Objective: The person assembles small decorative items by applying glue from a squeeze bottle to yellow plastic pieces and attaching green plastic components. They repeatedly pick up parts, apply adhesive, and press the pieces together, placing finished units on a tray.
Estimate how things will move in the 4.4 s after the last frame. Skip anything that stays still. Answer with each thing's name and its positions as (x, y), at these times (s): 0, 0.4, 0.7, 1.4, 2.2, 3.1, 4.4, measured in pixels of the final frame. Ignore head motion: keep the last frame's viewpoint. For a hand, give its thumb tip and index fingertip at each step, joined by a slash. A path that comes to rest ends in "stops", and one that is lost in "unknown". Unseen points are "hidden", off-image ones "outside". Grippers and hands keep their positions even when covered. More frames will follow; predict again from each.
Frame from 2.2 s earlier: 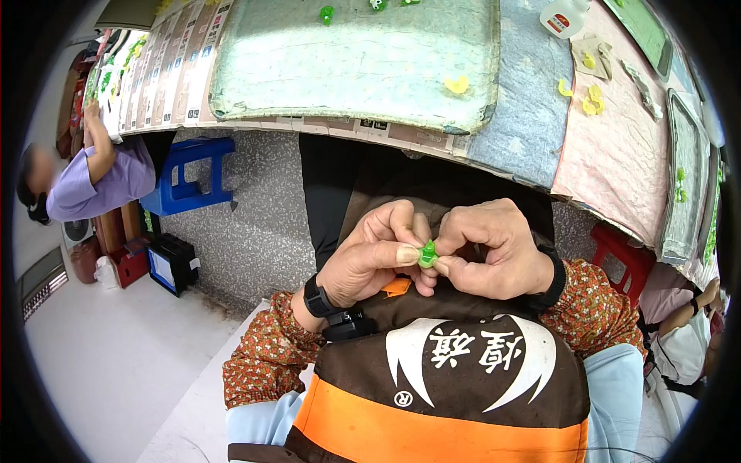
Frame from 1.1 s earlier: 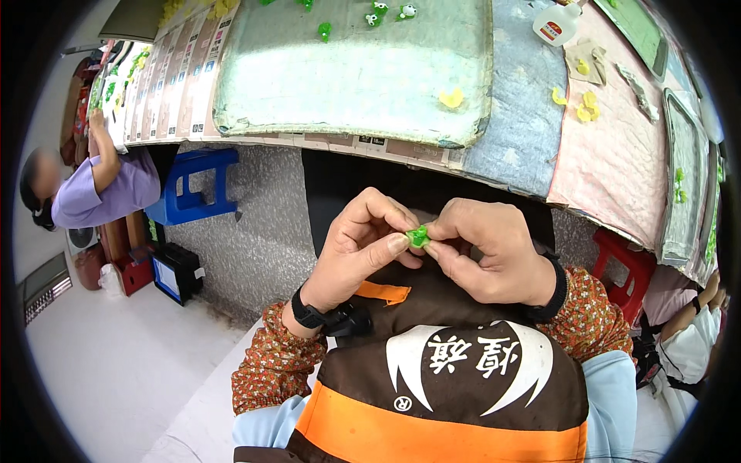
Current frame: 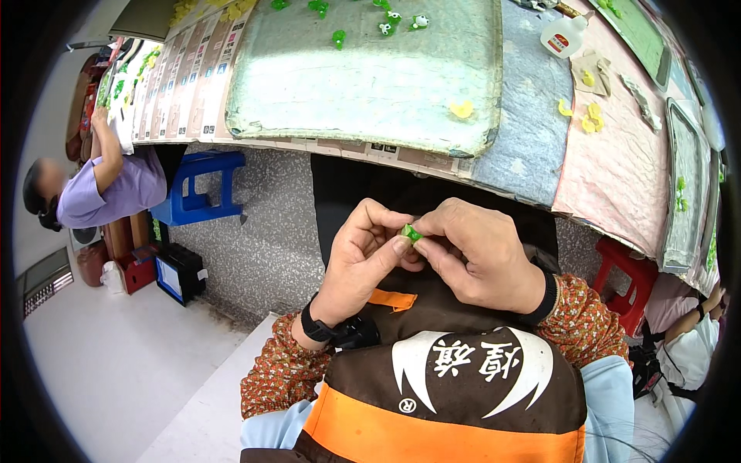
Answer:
white glue squeeze bottle: (563, 37) (563, 37) (563, 37) (563, 37) (563, 37) (563, 37) (682, 151)
left hand: (404, 237)/(403, 220) (391, 228)/(398, 220) (399, 237)/(401, 215) (407, 247)/(399, 214) (409, 247)/(407, 214) (356, 141)/(368, 125) (559, 104)/(553, 87)
right hand: (427, 243)/(430, 232) (428, 234)/(429, 223) (431, 229)/(429, 221) (429, 234)/(431, 228) (436, 235)/(439, 228) (664, 166)/(670, 154) (675, 146)/(669, 121)

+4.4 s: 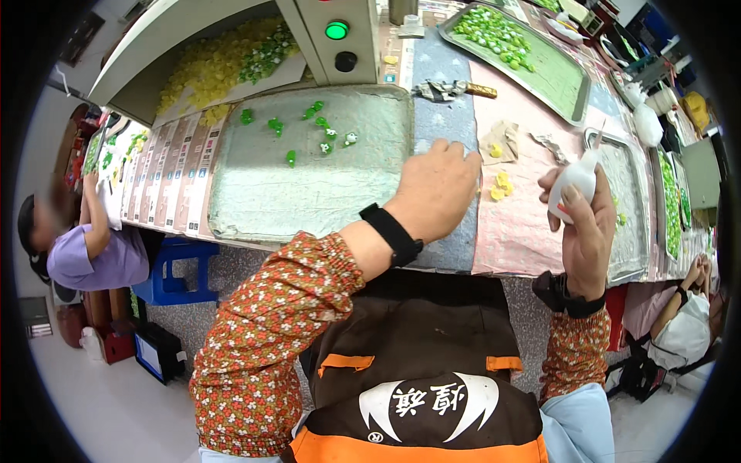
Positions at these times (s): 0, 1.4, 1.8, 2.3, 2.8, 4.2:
white glue squeeze bottle: (574, 189) (400, 254) (407, 259) (410, 263) (406, 260) (433, 319)
yellow plastic shell: hidden (375, 277) (374, 280) (378, 282) (375, 282) (362, 289)
left hand: (471, 184)/(465, 171) (370, 292)/(373, 264) (369, 292)/(374, 267) (378, 296)/(368, 263) (375, 286)/(373, 269) (349, 295)/(365, 273)
right hand: (570, 186)/(567, 165) (373, 268)/(389, 244) (378, 271)/(393, 248) (379, 275)/(395, 254) (377, 274)/(392, 253) (419, 340)/(419, 299)

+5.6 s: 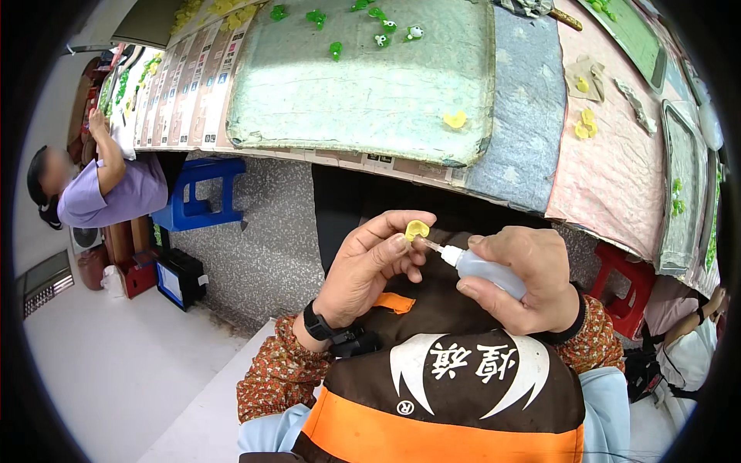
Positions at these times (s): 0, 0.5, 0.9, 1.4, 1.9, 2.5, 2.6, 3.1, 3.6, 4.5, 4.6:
white glue squeeze bottle: (490, 274) (488, 274) (497, 272) (491, 272) (495, 272) (483, 277) (481, 277) (488, 271) (610, 127) (571, 59) (567, 54)
yellow plastic shell: (416, 230) (414, 230) (412, 228) (413, 231) (415, 230) (416, 231) (415, 231) (414, 230) (399, 226) (370, 196) (372, 192)
left hand: (402, 235)/(424, 215) (398, 232)/(423, 220) (396, 233)/(417, 218) (400, 235)/(417, 220) (398, 233)/(426, 220) (401, 239)/(420, 216) (403, 240)/(420, 216) (402, 239)/(420, 215) (387, 237)/(408, 209) (352, 206)/(380, 185) (354, 202)/(382, 178)
right hand: (464, 288)/(476, 250) (462, 287)/(474, 247) (472, 282)/(487, 249) (467, 283)/(479, 248) (468, 286)/(484, 251) (461, 290)/(472, 252) (459, 290)/(471, 253) (465, 283)/(477, 248) (608, 133)/(624, 91) (537, 52)/(540, 34) (456, 50)/(467, 42)

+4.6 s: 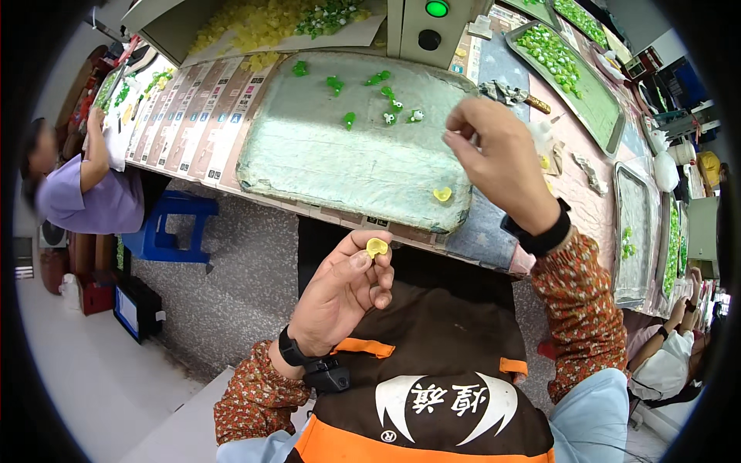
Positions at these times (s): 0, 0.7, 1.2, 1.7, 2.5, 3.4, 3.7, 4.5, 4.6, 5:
yellow plastic shell: (376, 248) (375, 248) (392, 258) (408, 270) (416, 275) (419, 280) stops
green figurine with white face: (416, 117) (421, 183) (424, 245) (416, 272) (421, 276) (425, 281) stops
left hand: (363, 255)/(384, 237) (363, 261)/(382, 234) (380, 268)/(397, 247) (403, 277)/(413, 258) (415, 289)/(418, 262) (415, 294)/(421, 265) (415, 294)/(421, 268) (417, 286)/(423, 265) stops
right hand: (453, 137)/(463, 131) (428, 117)/(433, 107) (438, 255)/(438, 242) (432, 285)/(428, 274) (431, 287)/(433, 280) (433, 291)/(438, 286) stops

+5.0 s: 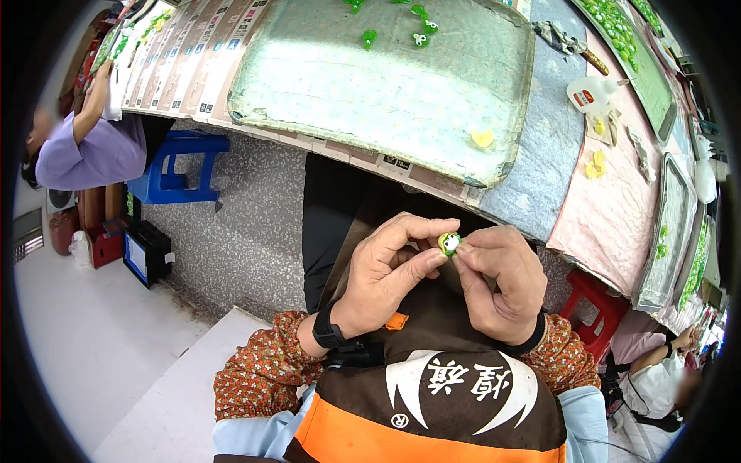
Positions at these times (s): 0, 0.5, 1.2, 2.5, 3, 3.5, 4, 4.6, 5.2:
yellow plastic shell: (446, 240) (443, 244) (448, 248) (450, 246) (444, 248) (434, 248) (430, 253) (425, 264) (425, 281)
green figurine with white face: (452, 244) (449, 247) (455, 250) (455, 249) (450, 251) (443, 248) (438, 250) (431, 261) (430, 275)
left hand: (440, 255)/(450, 223) (437, 258)/(450, 227) (442, 259)/(452, 233) (441, 261)/(454, 231) (440, 261)/(451, 234) (420, 243)/(435, 244) (426, 256)/(428, 235) (418, 263)/(414, 252) (417, 274)/(410, 265)
right hand: (458, 258)/(470, 255) (461, 260)/(465, 250) (461, 264)/(473, 263) (464, 263)/(473, 259) (462, 260)/(467, 258) (453, 257)/(451, 240) (448, 256)/(445, 240) (442, 276)/(446, 259) (443, 288)/(449, 279)

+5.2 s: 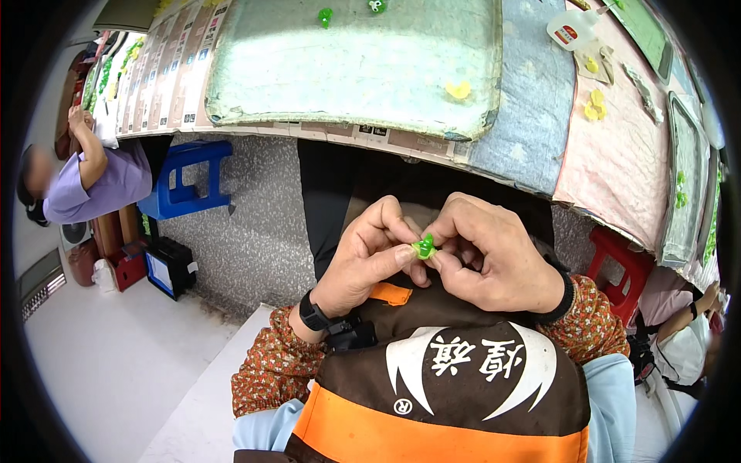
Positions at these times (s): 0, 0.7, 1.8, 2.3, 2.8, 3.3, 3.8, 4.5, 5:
yellow plastic shell: (421, 251) (423, 261) (424, 262) (425, 264) (426, 267) (427, 267) (428, 269) (425, 268) (425, 263)
green figurine with white face: (426, 244) (426, 254) (427, 253) (429, 256) (430, 259) (430, 259) (431, 260) (429, 260) (430, 254)
right hand: (441, 257)/(445, 246) (438, 260)/(453, 258) (431, 268)/(447, 260) (435, 270)/(451, 263) (438, 268)/(454, 266) (438, 274)/(453, 266) (435, 274)/(454, 268) (435, 271)/(452, 266) (441, 264)/(451, 260)

